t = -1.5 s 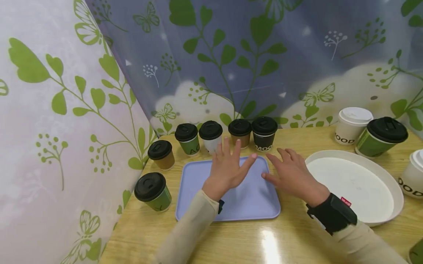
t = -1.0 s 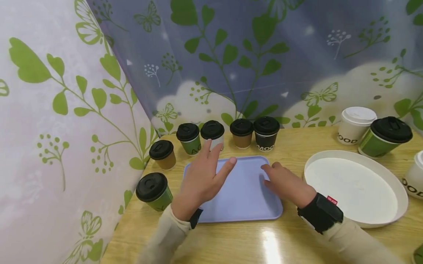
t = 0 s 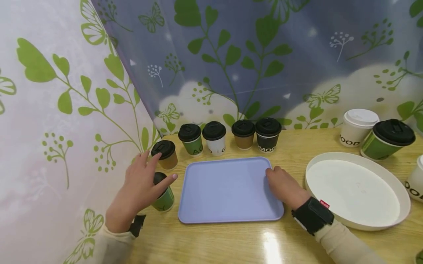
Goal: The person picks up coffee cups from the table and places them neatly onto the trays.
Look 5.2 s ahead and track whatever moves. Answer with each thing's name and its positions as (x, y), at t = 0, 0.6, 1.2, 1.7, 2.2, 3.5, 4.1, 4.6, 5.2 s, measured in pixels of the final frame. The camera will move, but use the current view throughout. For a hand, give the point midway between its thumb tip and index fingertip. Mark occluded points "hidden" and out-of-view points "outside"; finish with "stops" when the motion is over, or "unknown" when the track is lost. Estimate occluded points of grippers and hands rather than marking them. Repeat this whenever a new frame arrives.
green paper coffee cup with black lid: (161, 193) (161, 193) (161, 193) (163, 190) (166, 190) (187, 180) (198, 175) (205, 175) (209, 174)
left hand: (170, 163) (168, 170) (169, 175) (167, 177) (169, 177) (189, 169) (201, 166) (209, 165) (213, 165)

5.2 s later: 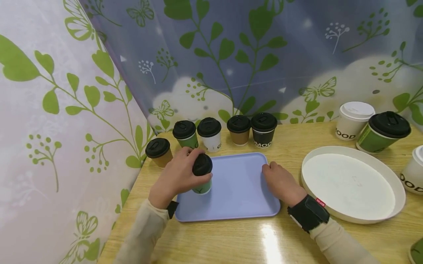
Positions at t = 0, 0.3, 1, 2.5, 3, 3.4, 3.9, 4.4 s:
green paper coffee cup with black lid: (201, 175) (203, 173) (206, 170) (201, 164) (195, 162) stops
left hand: (208, 162) (210, 161) (212, 159) (207, 152) (201, 150) stops

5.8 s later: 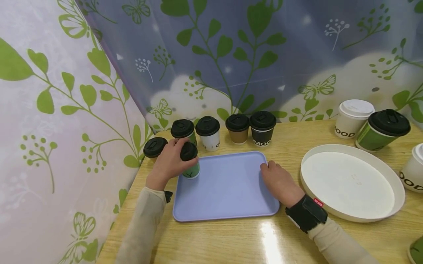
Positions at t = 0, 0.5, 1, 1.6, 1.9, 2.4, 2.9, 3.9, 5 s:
left hand: (195, 148) (189, 145) (173, 144) (166, 145) (161, 146) (161, 149) (163, 151) (162, 149) (165, 145)

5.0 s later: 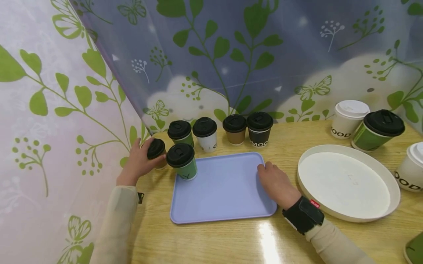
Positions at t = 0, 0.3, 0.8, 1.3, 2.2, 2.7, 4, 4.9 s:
brown paper coffee cup with black lid: (157, 153) (157, 153) (157, 155) (154, 162) (157, 179) (160, 184) (173, 188) (181, 191)
left hand: (162, 146) (163, 145) (163, 145) (159, 151) (164, 167) (167, 172) (180, 177) (189, 181)

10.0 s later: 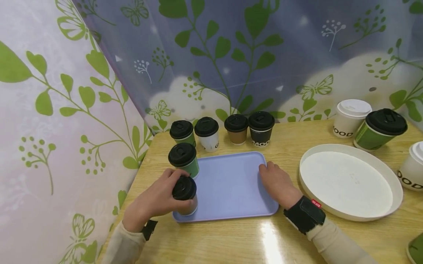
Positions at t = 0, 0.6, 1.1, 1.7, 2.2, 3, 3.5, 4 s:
left hand: (192, 186) (191, 185) (187, 156) (189, 120) (190, 118) (192, 123) (194, 126) (192, 128)

